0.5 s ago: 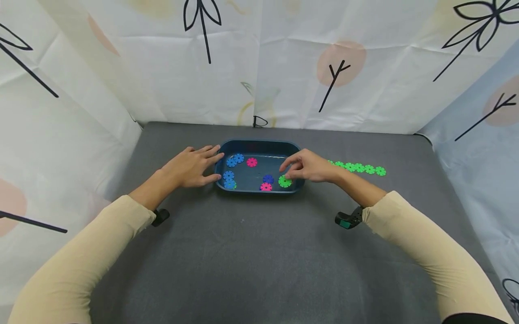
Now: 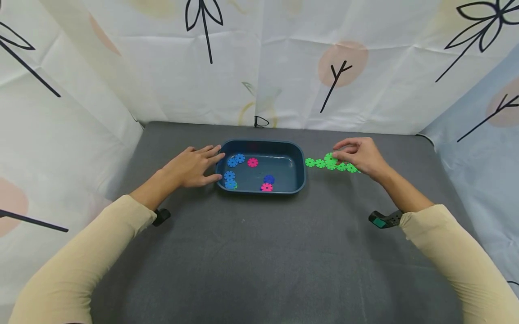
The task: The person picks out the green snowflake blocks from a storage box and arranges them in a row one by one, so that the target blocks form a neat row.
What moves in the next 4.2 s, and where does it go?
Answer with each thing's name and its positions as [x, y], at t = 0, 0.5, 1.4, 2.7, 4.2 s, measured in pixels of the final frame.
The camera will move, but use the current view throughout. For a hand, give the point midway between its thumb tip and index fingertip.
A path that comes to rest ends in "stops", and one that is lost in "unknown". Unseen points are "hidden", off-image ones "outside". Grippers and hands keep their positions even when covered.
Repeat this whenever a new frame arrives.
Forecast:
green snowflake block: [330, 159] [379, 157] [394, 174] stops
right hand: [333, 153] [386, 154] [403, 173] [311, 133] [224, 170]

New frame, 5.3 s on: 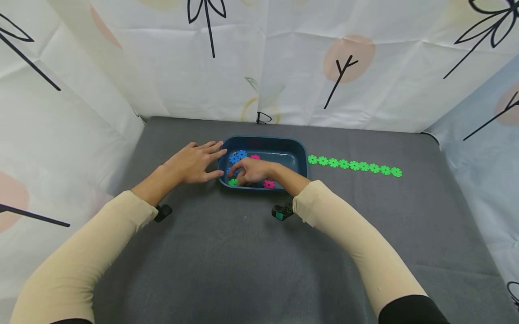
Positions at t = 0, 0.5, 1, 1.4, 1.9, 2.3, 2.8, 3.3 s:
green snowflake block: [234, 182] [235, 174] [253, 162] [284, 157] [343, 141] [381, 141] [414, 148] hidden
right hand: [231, 181] [236, 175] [255, 162] [288, 157] [348, 140] [387, 140] [419, 148] unknown

